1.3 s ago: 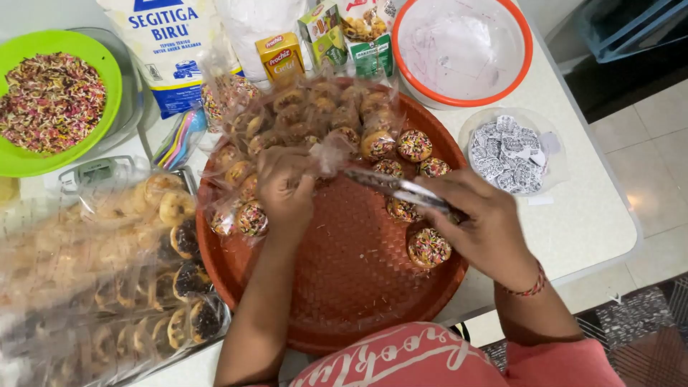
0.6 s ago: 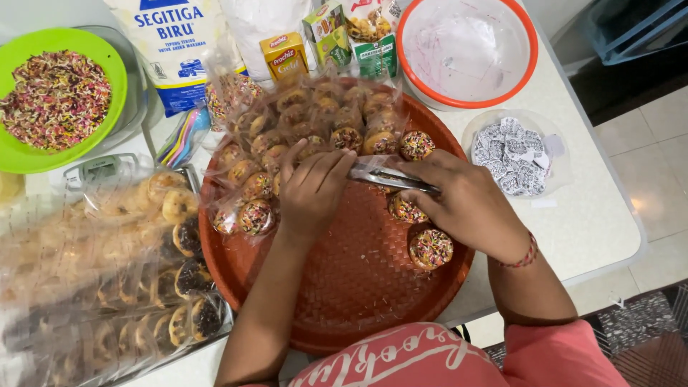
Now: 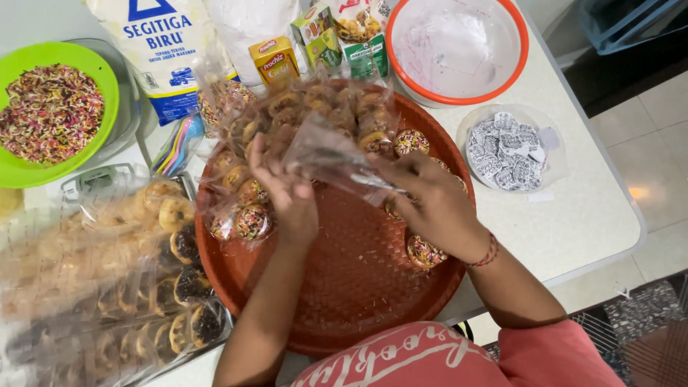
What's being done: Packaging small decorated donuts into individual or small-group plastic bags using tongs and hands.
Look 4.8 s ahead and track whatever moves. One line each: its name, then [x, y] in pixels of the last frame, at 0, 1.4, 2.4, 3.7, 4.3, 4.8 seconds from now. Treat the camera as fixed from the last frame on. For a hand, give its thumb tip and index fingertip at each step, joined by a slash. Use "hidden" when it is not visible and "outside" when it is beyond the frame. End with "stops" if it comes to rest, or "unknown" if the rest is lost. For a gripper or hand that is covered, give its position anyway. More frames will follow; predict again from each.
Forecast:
metal tongs: [360, 172] [449, 163] [348, 190] [342, 172] stops
small clear plastic bag: [335, 159] [262, 180] [225, 179] [244, 155] [241, 158] [272, 147]
sprinkled mini donut: [412, 143] [403, 148] [289, 191] [273, 156] [260, 157] [275, 149]
left hand: [307, 190]/[260, 135] [212, 158]/[225, 154] [165, 167]/[182, 154] [241, 146]/[221, 131] [257, 142]/[229, 133] [294, 159]/[269, 151]
right hand: [389, 188]/[376, 166] [460, 188]/[466, 150] [373, 210]/[360, 169] [344, 188]/[344, 148] stops

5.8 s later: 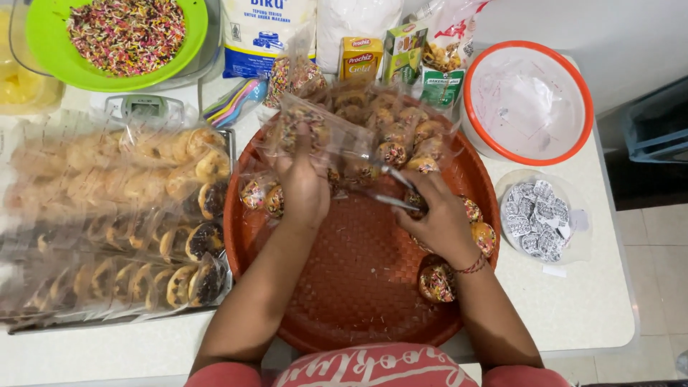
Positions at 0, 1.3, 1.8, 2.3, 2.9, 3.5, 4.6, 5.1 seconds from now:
metal tongs: [391, 188] [370, 245] stops
small clear plastic bag: [320, 135] [452, 152] [464, 159] [451, 154] stops
sprinkled mini donut: [302, 131] [453, 154] [465, 162] [450, 158] stops
left hand: [297, 123]/[301, 115] [390, 200]/[392, 174] [390, 188]/[386, 175] [385, 186]/[384, 181] [387, 168]/[379, 175] [386, 165]/[380, 169] unknown
right hand: [393, 213]/[400, 172] [462, 168]/[465, 146] [477, 174]/[481, 156] [449, 174]/[466, 142] [506, 127]/[507, 121] [499, 138]/[501, 134] [511, 129]/[510, 127] [495, 132]/[518, 140]

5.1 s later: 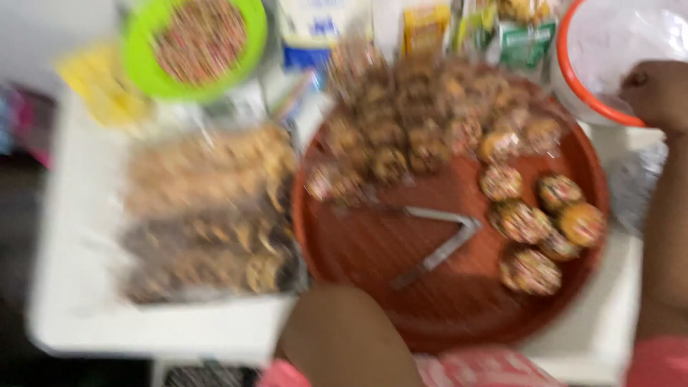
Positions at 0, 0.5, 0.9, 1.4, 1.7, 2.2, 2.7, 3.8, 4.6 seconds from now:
small clear plastic bag: hidden hidden hidden hidden [654, 74] [446, 168] [445, 173] [460, 173] [408, 167]
right hand: [599, 94]/[633, 100] [622, 88]/[619, 89] [640, 83]/[639, 82] [632, 80]/[635, 82] [676, 68]/[677, 60] [473, 163]/[461, 154] [469, 168]/[467, 164] [452, 190]/[437, 165] [455, 210]/[446, 193]

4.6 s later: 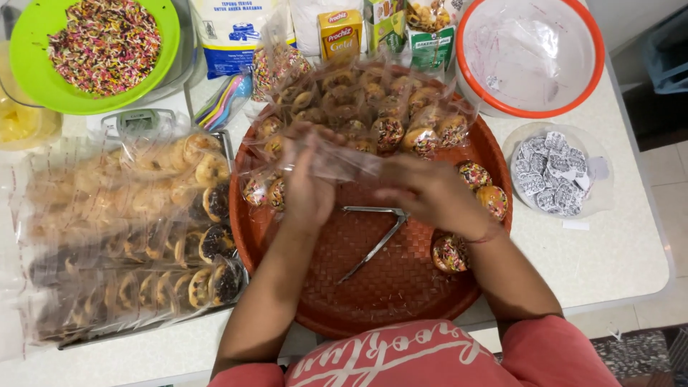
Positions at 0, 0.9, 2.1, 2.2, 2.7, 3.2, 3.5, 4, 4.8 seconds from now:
metal tongs: [378, 229] [468, 176] [397, 197] [402, 187] [397, 171] [373, 171] [372, 169] [370, 173] [379, 172]
small clear plastic bag: [335, 161] [300, 157] [286, 147] [279, 145] [287, 149] [295, 135] [304, 130] [298, 131] [304, 131]
sprinkled mini donut: [418, 174] [418, 174] [342, 197] [341, 181] [329, 153] [313, 151] [315, 143] [307, 144] [309, 138]
left hand: [310, 135]/[308, 123] [276, 135]/[281, 126] [244, 133]/[259, 115] [233, 134]/[245, 115] [258, 135]/[243, 115] [287, 133]/[243, 93] [319, 139]/[263, 92] [298, 134]/[261, 106] [335, 144]/[305, 123]
right hand: [380, 197]/[372, 182] [476, 201]/[492, 173] [421, 215]/[412, 186] [423, 209]/[415, 169] [410, 194]/[406, 155] [388, 190]/[389, 155] stops

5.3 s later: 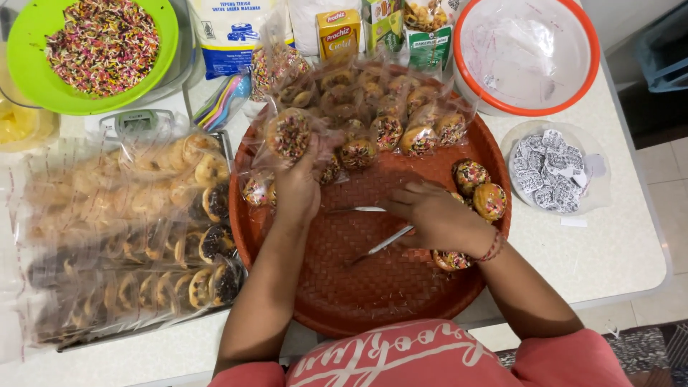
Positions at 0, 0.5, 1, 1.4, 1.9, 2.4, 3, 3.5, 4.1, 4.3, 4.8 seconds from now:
metal tongs: [387, 226] [389, 234] [389, 234] [389, 234] [389, 234] [389, 234] [389, 234] [389, 234] [389, 234] [385, 232] [434, 178]
small clear plastic bag: [292, 138] [359, 163] [468, 135] [450, 144] stops
sprinkled mini donut: [290, 135] [354, 158] [463, 136] [449, 147] [454, 151] stops
small clear plastic bag: hidden hidden hidden hidden hidden hidden [410, 154] [370, 145] [359, 149] [355, 147] [347, 145]
left hand: [315, 132]/[313, 116] [387, 162]/[397, 156] [392, 199]/[392, 191] [391, 200]/[395, 187] [391, 198]/[395, 186] [389, 195]/[395, 182] [385, 186]/[379, 143] [360, 160]/[352, 155] [344, 146]/[348, 156] [350, 155]/[333, 156] [339, 148]/[336, 140]
right hand: [394, 241]/[384, 209] [380, 190]/[385, 139] [479, 154]/[474, 130] [463, 149]/[466, 128] [512, 81]/[531, 61] [502, 93]/[508, 96] [433, 154]/[422, 156] [404, 153]/[399, 132] [404, 244]/[389, 207] [401, 251]/[377, 211] [455, 200]/[444, 177]

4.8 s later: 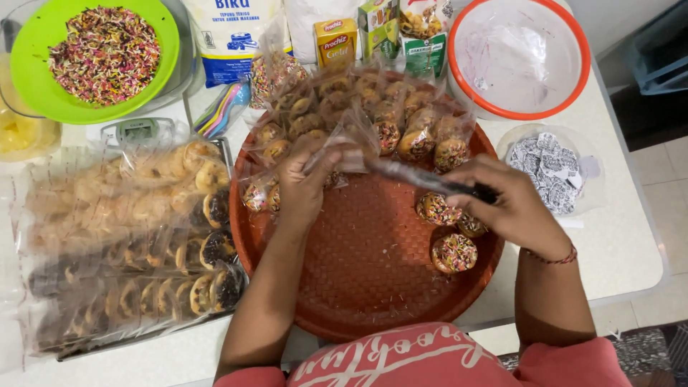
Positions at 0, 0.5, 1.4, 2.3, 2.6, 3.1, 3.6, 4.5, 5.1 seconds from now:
metal tongs: [432, 180] [432, 167] [399, 182] [536, 205] [532, 219] [406, 211] [402, 212] [400, 191] [395, 188]
small clear plastic bag: [346, 148] [352, 155] [378, 174] [305, 168] [304, 169] [301, 165] [296, 161] [310, 162] [317, 148]
partly sprinkled golden mini donut: [486, 203] [486, 203] [486, 203] [486, 203] [488, 201] [364, 203] [355, 203] [340, 162] [340, 156]
left hand: [338, 151]/[335, 143] [353, 158]/[358, 144] [379, 228]/[330, 113] [282, 143]/[277, 140] [281, 144]/[277, 138] [273, 140]/[274, 130] [262, 139]/[272, 127] [288, 142]/[292, 126] [334, 148]/[312, 122]
right hand: [453, 201]/[441, 179] [455, 186]/[447, 166] [417, 199]/[410, 183] [540, 230]/[574, 218] [538, 242]/[564, 235] [417, 234]/[425, 206] [415, 234]/[422, 208] [408, 217]/[423, 188] [403, 214]/[420, 185]

